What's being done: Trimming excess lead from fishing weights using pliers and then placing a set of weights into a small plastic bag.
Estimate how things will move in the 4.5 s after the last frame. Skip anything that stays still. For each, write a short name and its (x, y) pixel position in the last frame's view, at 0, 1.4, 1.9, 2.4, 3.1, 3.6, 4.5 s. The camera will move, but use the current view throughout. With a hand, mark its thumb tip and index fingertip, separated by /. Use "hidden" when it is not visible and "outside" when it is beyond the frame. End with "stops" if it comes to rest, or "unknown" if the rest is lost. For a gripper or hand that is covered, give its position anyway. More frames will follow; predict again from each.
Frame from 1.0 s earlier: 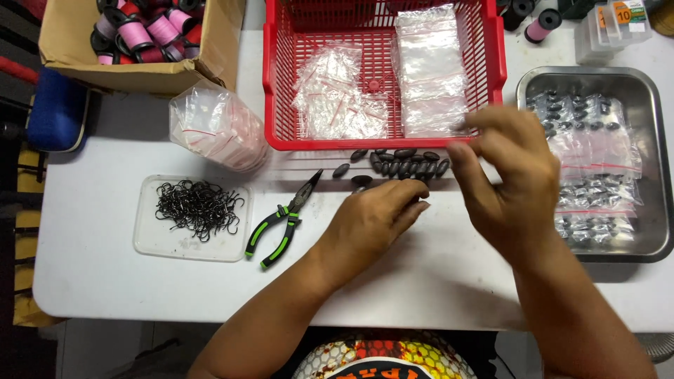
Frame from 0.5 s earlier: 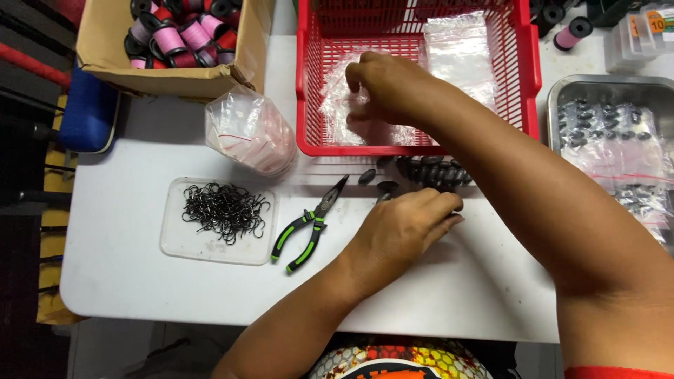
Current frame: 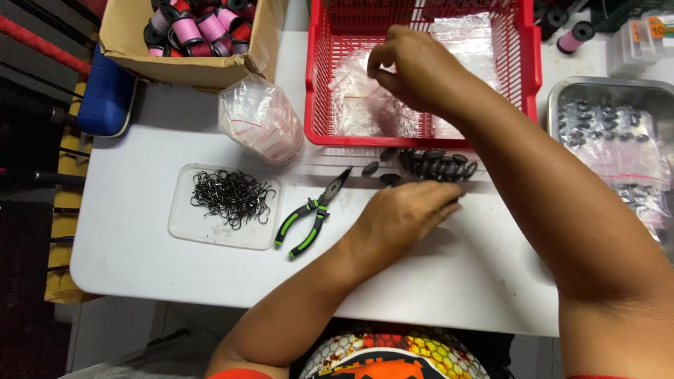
small clear zip bag with red seal: (379, 84) (457, 163) (469, 153) (474, 154) (484, 163) (478, 189) (498, 145)
handful of dark oval lead weights: hidden (408, 170) (398, 175) (399, 182) (418, 194) hidden hidden
left hand: (456, 207)/(462, 190) (451, 174)/(417, 182) (433, 166)/(402, 182) (433, 169)/(405, 193) (464, 196)/(426, 202) (468, 199)/(434, 210) (401, 160)/(409, 174)
right hand: (375, 75)/(372, 75) (487, 162)/(483, 154) (507, 154)/(506, 153) (512, 153)/(511, 153) (514, 155)/(498, 166) (549, 151)/(496, 196) (490, 192)/(478, 155)

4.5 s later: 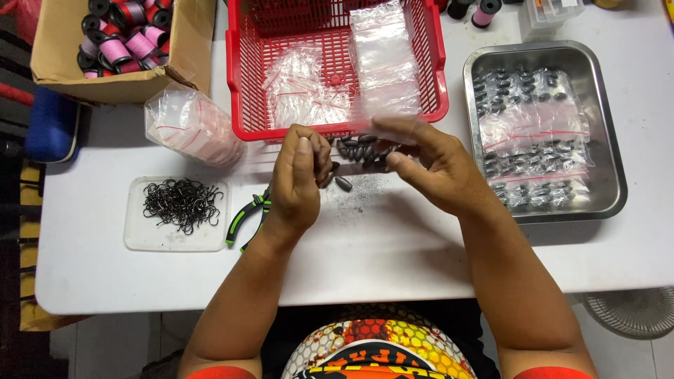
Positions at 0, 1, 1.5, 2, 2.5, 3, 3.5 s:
small clear zip bag with red seal: (388, 114) (410, 103) (412, 109) (392, 123) (407, 122) (437, 88) (424, 95)
left hand: (301, 139)/(319, 153) (337, 142)/(346, 138) (343, 143)/(343, 140) (345, 145)/(341, 141) (345, 145)/(337, 141) (341, 143)/(350, 141) (374, 164)/(388, 163)
right hand: (388, 158)/(374, 126) (396, 139)/(389, 100) (401, 134)/(391, 102) (397, 142)/(383, 133) (397, 147)/(385, 127) (466, 120)/(436, 74) (429, 142)/(425, 81)

